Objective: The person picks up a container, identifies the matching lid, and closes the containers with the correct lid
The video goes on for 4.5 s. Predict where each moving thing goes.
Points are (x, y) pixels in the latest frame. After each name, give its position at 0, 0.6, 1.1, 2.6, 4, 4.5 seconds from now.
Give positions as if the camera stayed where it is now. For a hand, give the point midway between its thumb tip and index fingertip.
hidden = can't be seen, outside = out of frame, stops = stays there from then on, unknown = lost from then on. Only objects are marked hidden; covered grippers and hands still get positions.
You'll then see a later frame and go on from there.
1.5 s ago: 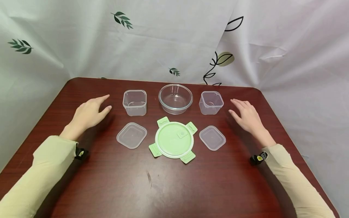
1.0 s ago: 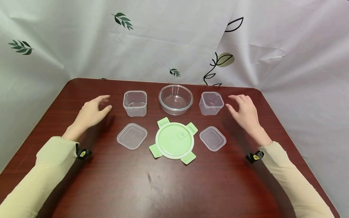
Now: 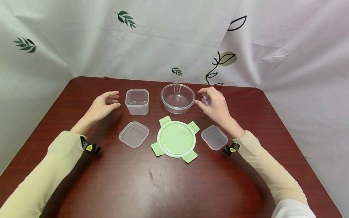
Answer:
clear square plastic lid: (134, 134) (134, 134) (134, 134) (134, 134) (140, 130) (143, 127)
left hand: (115, 97) (119, 99) (123, 99) (130, 100) stops
right hand: (195, 97) (173, 99) (153, 107) (134, 128) (141, 123) (144, 120)

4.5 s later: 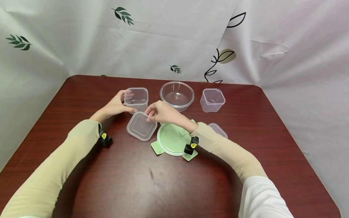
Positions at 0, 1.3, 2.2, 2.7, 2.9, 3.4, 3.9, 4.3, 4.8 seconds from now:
clear square plastic lid: (142, 126) (145, 99) (135, 92) (134, 96) stops
right hand: (143, 119) (146, 94) (136, 91) (133, 98) (131, 102) (132, 106) stops

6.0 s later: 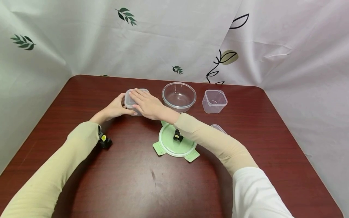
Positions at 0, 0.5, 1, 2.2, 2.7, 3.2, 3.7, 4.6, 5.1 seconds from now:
left hand: (130, 102) (129, 102) (129, 102) (121, 107) (129, 118) (146, 124) (157, 120) (162, 118) (163, 121)

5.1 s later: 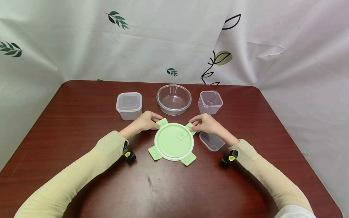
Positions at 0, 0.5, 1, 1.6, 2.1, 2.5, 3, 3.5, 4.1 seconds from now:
round green lid with four tabs: (174, 142) (173, 141) (174, 142) (175, 141) (176, 136) (177, 129) (179, 119) (179, 108) (177, 95)
left hand: (158, 124) (158, 123) (159, 122) (159, 120) (159, 115) (159, 110) (161, 104) (162, 98) (159, 91)
right hand: (188, 127) (187, 126) (187, 126) (188, 123) (190, 117) (192, 111) (195, 104) (198, 97) (197, 91)

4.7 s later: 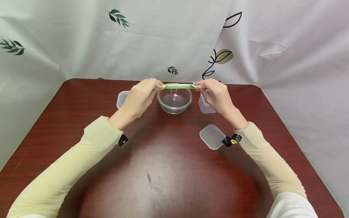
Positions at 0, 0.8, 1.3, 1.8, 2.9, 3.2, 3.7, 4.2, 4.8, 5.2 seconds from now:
round green lid with four tabs: (177, 86) (176, 87) (175, 89) (175, 92) (175, 95) (174, 95) (175, 100) (175, 107) stops
round glass bowl: (174, 99) (174, 99) (174, 99) (174, 99) (174, 99) (177, 109) (176, 114) (175, 124) stops
left hand: (158, 88) (156, 91) (155, 95) (156, 99) (161, 93) (159, 90) (159, 96) (158, 105) stops
right hand: (196, 88) (191, 94) (190, 98) (188, 104) (185, 95) (184, 88) (184, 95) (185, 101) stops

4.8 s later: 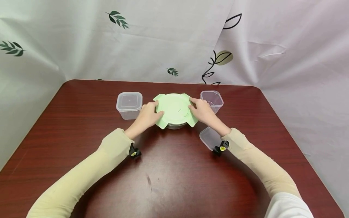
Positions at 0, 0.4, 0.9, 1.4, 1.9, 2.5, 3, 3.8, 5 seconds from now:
left hand: (158, 107) (158, 105) (158, 105) (158, 105) (158, 106) (169, 107) (172, 109) (173, 109) unknown
right hand: (186, 101) (186, 100) (186, 100) (186, 101) (185, 101) (182, 98) stops

